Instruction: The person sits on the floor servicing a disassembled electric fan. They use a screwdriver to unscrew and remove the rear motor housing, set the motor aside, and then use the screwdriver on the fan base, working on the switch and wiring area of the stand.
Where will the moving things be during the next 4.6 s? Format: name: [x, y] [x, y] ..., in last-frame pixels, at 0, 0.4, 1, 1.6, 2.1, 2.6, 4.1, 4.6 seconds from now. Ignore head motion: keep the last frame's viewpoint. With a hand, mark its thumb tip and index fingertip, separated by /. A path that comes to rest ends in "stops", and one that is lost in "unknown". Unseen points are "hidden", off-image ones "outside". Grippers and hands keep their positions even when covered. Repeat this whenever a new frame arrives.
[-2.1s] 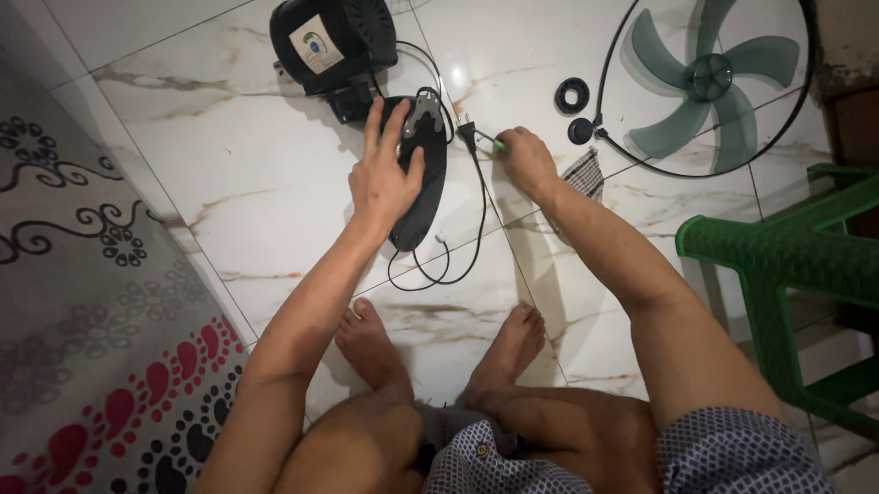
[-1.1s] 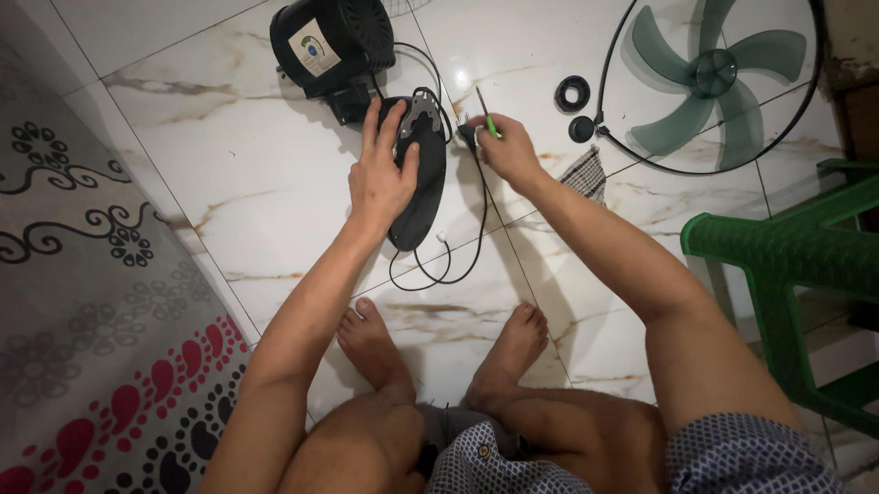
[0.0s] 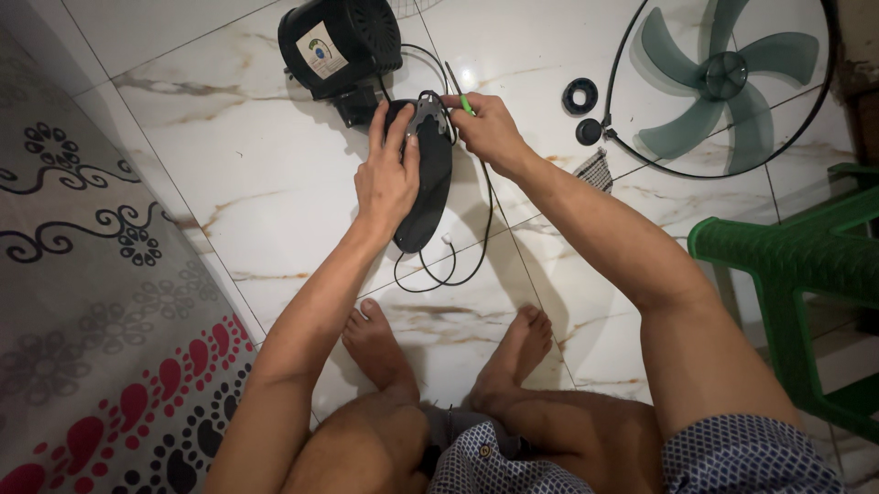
green-handled screwdriver: [464, 102] [463, 103] [464, 106] [449, 112] [452, 110] [457, 111] [478, 133] [474, 132]
right hand: [454, 114]/[439, 104] [454, 118]/[440, 108] [442, 121]/[442, 116] [437, 122]/[439, 113] [434, 118]/[439, 116] [433, 122]/[438, 112] [481, 143]/[474, 130] [488, 144]/[470, 129]

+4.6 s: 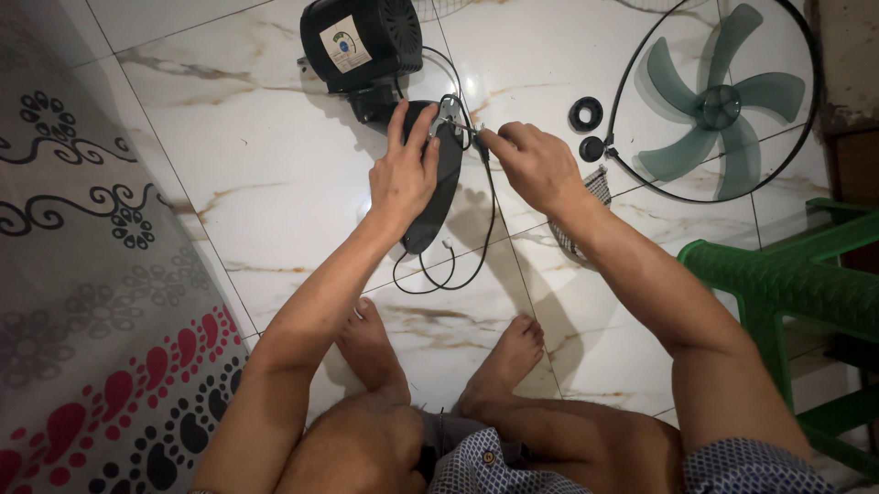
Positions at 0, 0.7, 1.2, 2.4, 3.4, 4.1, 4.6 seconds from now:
right hand: [502, 150]/[485, 134] [490, 138]/[492, 138] [503, 146]/[495, 132] [497, 147]/[478, 119] [484, 148]/[480, 133] [482, 125]/[472, 130] [486, 134]/[490, 123]

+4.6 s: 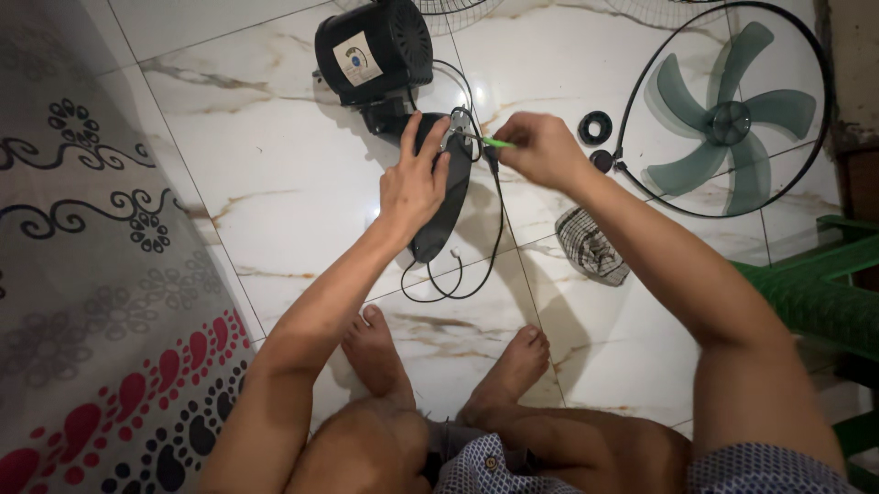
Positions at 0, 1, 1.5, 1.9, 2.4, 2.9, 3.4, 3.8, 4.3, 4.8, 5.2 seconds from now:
green-handled screwdriver: [494, 143] [489, 143] [490, 142] [486, 142] [491, 147] [481, 143] [489, 151] [532, 154] [522, 168] [523, 156] [499, 149]
right hand: [497, 147]/[502, 136] [497, 141]/[492, 142] [507, 165]/[478, 141] [487, 143]/[478, 136] [491, 153]/[489, 138] [490, 154]/[481, 140] [476, 161]/[482, 154] [523, 161]/[529, 155] [518, 173]/[522, 169] [517, 161]/[515, 153] [487, 155]/[477, 120]

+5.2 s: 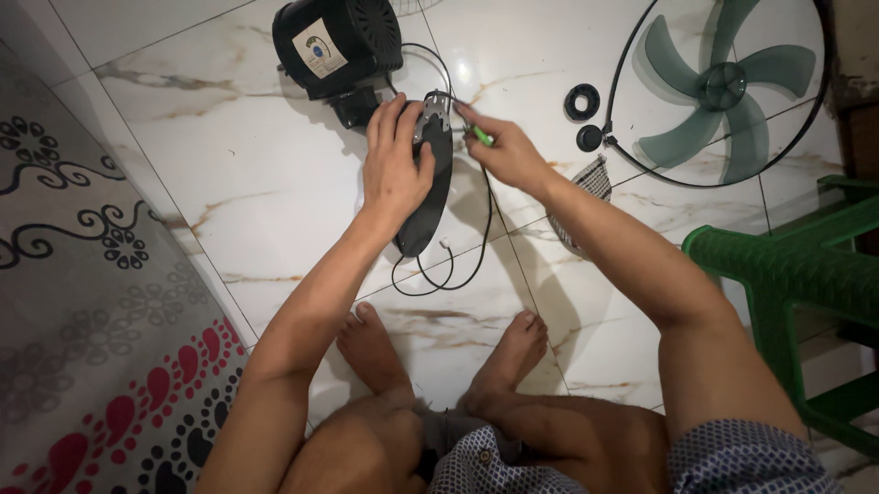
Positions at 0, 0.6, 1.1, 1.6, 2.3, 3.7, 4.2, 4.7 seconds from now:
green-handled screwdriver: [479, 133] [461, 93] [489, 105] [475, 101] [466, 109] [484, 135] stops
right hand: [467, 141]/[454, 104] [455, 107]/[454, 111] [466, 125]/[461, 123] [451, 118]/[450, 114] [445, 118]/[448, 116] [483, 144]/[481, 127] stops

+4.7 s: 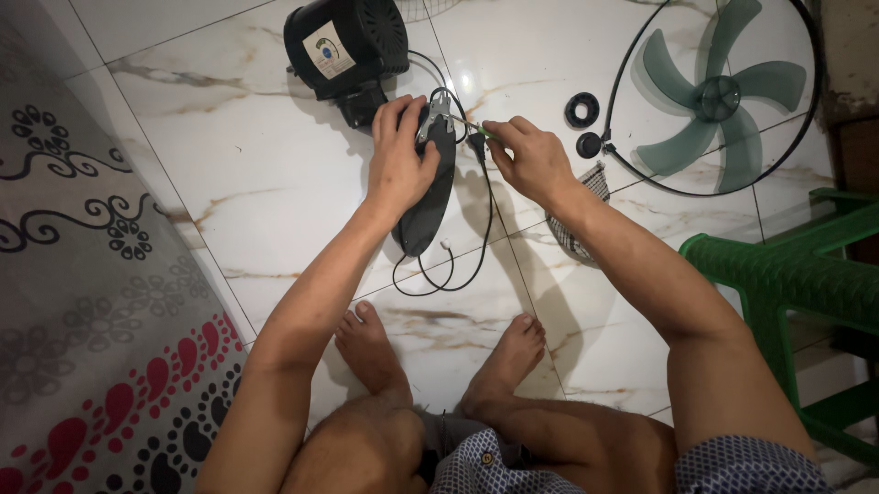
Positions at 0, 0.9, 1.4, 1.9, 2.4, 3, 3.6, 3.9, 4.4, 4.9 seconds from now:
right hand: [489, 143]/[483, 126] [503, 143]/[485, 126] [487, 127]/[479, 135] [495, 144]/[477, 121] [486, 115]/[476, 117] [478, 146]/[488, 144] [475, 127]/[500, 125] [488, 138]/[497, 119] [485, 135]/[503, 131] [485, 119]/[488, 137]

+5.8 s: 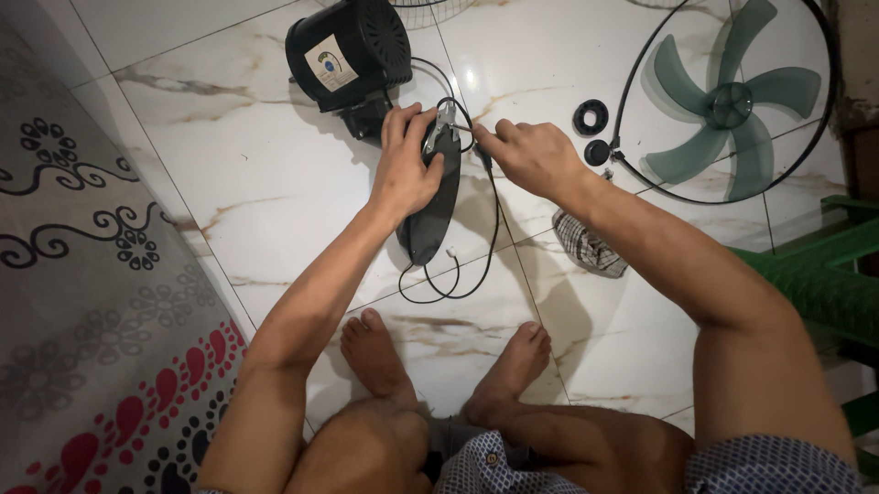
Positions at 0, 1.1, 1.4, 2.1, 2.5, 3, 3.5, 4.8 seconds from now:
green-handled screwdriver: [483, 133] [484, 133] [483, 134] [483, 134] [482, 135] [485, 137] [484, 127] [491, 156]
right hand: [502, 150]/[478, 127] [497, 147]/[481, 121] [479, 138]/[474, 129] [491, 150]/[484, 127] [480, 140]/[472, 137] [479, 138]/[480, 134] [492, 139]/[473, 125] [494, 159]/[493, 155]

